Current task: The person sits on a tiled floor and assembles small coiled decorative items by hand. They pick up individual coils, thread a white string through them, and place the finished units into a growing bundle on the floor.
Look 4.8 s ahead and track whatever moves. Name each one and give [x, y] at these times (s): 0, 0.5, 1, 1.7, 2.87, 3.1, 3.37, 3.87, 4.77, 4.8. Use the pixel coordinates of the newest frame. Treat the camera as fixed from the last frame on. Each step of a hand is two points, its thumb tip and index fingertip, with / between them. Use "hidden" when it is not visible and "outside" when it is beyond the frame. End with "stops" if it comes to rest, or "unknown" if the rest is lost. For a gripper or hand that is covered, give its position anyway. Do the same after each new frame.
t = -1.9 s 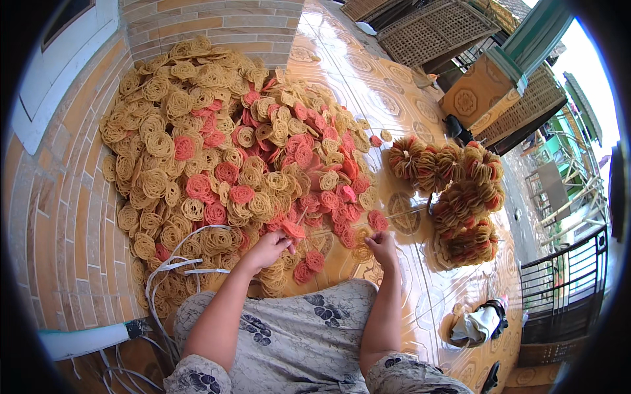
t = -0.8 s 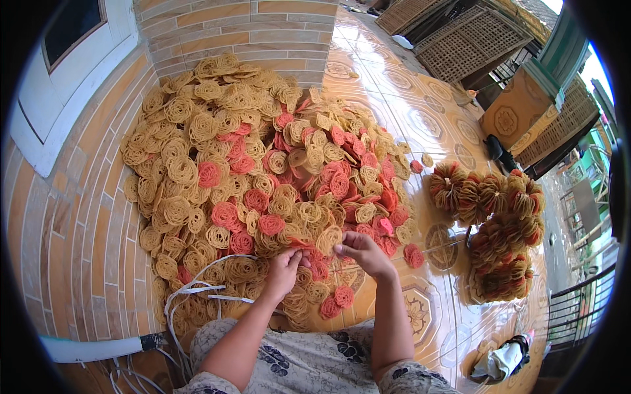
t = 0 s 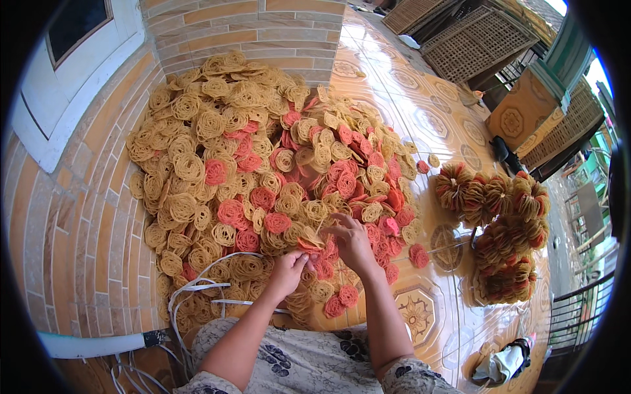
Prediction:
tan coil: hidden [322, 212] [307, 232] hidden hidden hidden hidden hidden hidden hidden
tan coil: hidden hidden hidden [325, 221] [314, 236] hidden hidden hidden hidden hidden
tan coil: hidden hidden hidden hidden hidden [372, 213] [361, 211] [325, 224] hidden hidden
left hand: [308, 255]/[313, 259] [300, 250]/[308, 252] [299, 252]/[307, 253] [306, 255]/[313, 259] [306, 254]/[314, 257] [306, 254]/[313, 259] [309, 257]/[314, 260] [310, 259]/[314, 265] [292, 243]/[302, 248] [287, 238]/[298, 244]
right hand: [337, 237]/[329, 229] [331, 213]/[331, 215] [330, 219]/[334, 211] [333, 216]/[335, 215] [337, 219]/[338, 217] [368, 218]/[382, 203] [363, 209]/[362, 205] [336, 217]/[326, 216] [332, 222]/[339, 217] [332, 222]/[340, 217]

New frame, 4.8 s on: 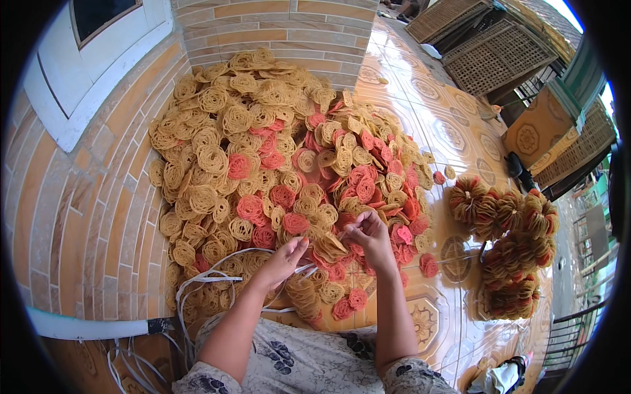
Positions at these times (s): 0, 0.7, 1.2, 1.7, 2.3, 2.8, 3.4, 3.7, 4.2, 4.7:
thin bamboo needle with white string: [331, 241] [300, 231] [323, 242] [315, 233] [325, 241] [267, 219] [259, 218] [277, 213] [293, 217] [322, 240]
tan coil: hidden hidden [325, 225] [313, 242] hidden hidden hidden hidden hidden hidden
left hand: [304, 237]/[313, 244] [298, 242]/[299, 242] [316, 253]/[319, 258] [311, 247]/[317, 250] [317, 247]/[323, 247] [269, 227]/[279, 227] [268, 226]/[279, 226] [284, 227]/[295, 228] [303, 232]/[307, 237] [316, 256]/[316, 262]
right hand: [350, 225]/[357, 221] [319, 238]/[324, 223] [333, 226]/[334, 225] [334, 229]/[332, 226] [333, 226]/[329, 225] [316, 273]/[313, 255] [304, 276]/[309, 250] [303, 258]/[308, 243] [320, 234]/[323, 228] [339, 221]/[335, 225]

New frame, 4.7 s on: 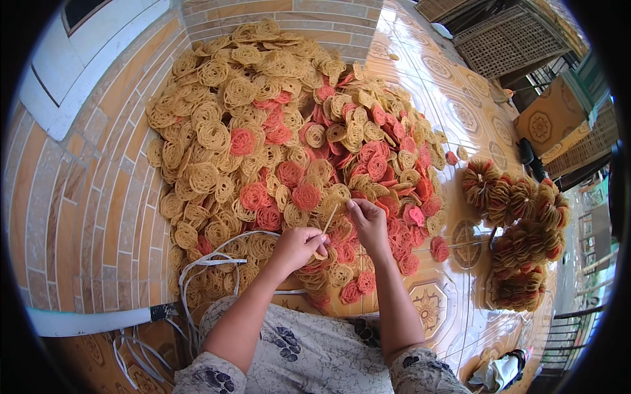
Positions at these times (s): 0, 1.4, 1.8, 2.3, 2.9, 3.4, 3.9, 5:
thin bamboo needle with white string: [330, 220] [339, 222] [341, 223] [337, 220] [340, 221] [306, 203] [306, 213] [328, 222]
growing strand of tan and red coils: [314, 279] [315, 281] [315, 283] [317, 281] [315, 284] [305, 279] [305, 279] [302, 286]
red coil: hidden [359, 208] [361, 208] [342, 223] hidden hidden hidden hidden
left hand: [325, 237]/[325, 243] [331, 240]/[334, 242] [333, 242]/[335, 243] [326, 238]/[327, 241] [326, 260]/[326, 252] [308, 221]/[316, 221] [309, 223]/[319, 221] [321, 234]/[329, 232]
right hand: [349, 200]/[344, 204] [370, 206]/[370, 199] [369, 207]/[372, 198] [351, 203]/[349, 206] [355, 195]/[353, 202] [337, 204]/[347, 191] [339, 213]/[346, 201] [343, 204]/[341, 207]

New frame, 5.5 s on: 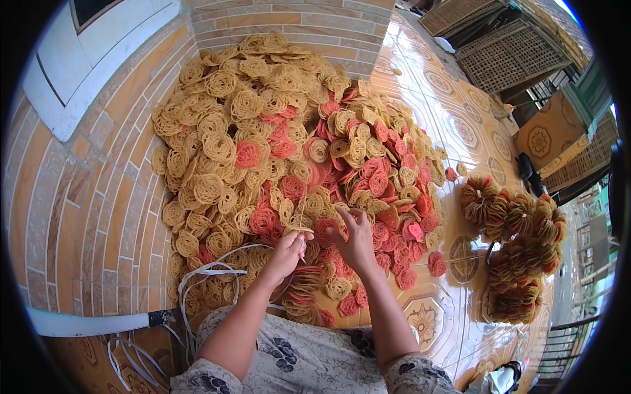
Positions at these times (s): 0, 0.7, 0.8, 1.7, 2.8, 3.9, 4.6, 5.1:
thin bamboo needle with white string: [302, 215] [314, 215] [323, 218] [327, 225] [325, 224] [330, 226] [334, 224] [337, 230]
tan coil: hidden [338, 233] [346, 227] [324, 231] [315, 239] hidden hidden hidden
tan coil: hidden hidden hidden hidden [339, 209] [325, 238] hidden hidden
left hand: [304, 237]/[312, 240] [309, 240]/[318, 245] [314, 243]/[322, 249] [319, 241]/[327, 249] [315, 247]/[319, 257] [317, 248]/[323, 257] [320, 246]/[325, 256] [319, 254]/[322, 262]
right hand: [334, 225]/[340, 210] [344, 218]/[355, 210] [358, 213]/[365, 209] [347, 228]/[351, 223] [343, 217]/[349, 220] [349, 217]/[347, 216] [347, 232]/[345, 225] [355, 223]/[358, 224]

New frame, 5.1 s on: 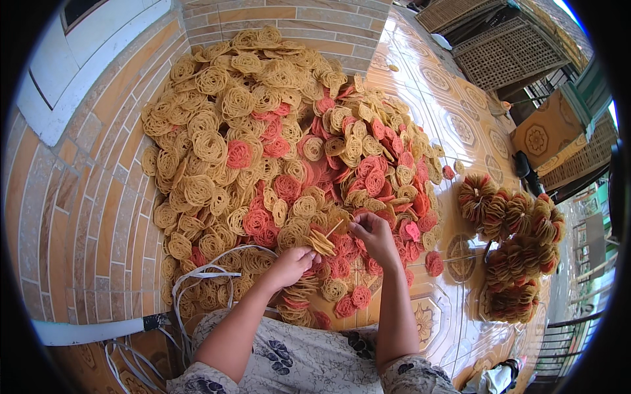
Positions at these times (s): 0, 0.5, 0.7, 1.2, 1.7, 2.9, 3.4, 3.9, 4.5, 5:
thin bamboo needle with white string: [332, 230] [306, 215] [299, 207] [311, 228] [315, 218] [316, 217] [328, 225] [329, 227] [334, 225] [335, 224]
tan coil: [339, 219] [301, 225] [296, 218] hidden hidden hidden hidden hidden hidden hidden
tan coil: hidden hidden hidden [320, 217] [308, 226] hidden hidden hidden hidden hidden
red coil: hidden hidden hidden hidden hidden hidden [361, 219] [341, 216] [343, 214] [334, 225]
left hand: [315, 255]/[317, 263] [295, 244]/[301, 254] [290, 238]/[298, 247] [307, 250]/[311, 257] [298, 245]/[303, 255] [299, 244]/[304, 254] [310, 251]/[313, 259] [312, 251]/[316, 259] stops
right hand: [351, 223]/[354, 224] [325, 220]/[332, 204] [311, 206]/[320, 189] [337, 218]/[335, 215] [333, 206]/[333, 206] [332, 208]/[340, 214] [365, 216]/[374, 207] [351, 213]/[352, 207] [354, 210]/[357, 207] [361, 204]/[364, 200]

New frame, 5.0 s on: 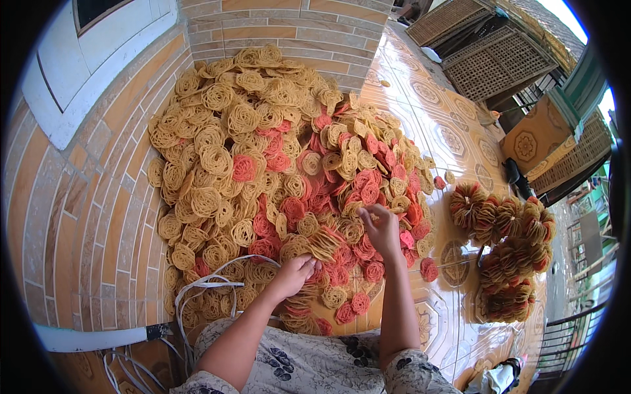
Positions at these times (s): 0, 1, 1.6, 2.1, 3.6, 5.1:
thin bamboo needle with white string: [333, 234] [342, 241] [342, 258] [387, 216] [334, 235] [349, 240]
left hand: [314, 260]/[318, 268] [320, 263]/[322, 267] [330, 272]/[334, 257] [317, 255]/[317, 245] [304, 232]/[305, 231] [332, 254]/[329, 253]
right hand: [358, 215]/[360, 211] [354, 237]/[352, 231] [356, 244]/[370, 249] [392, 221]/[396, 225] [361, 241]/[362, 237] [341, 249]/[340, 255]

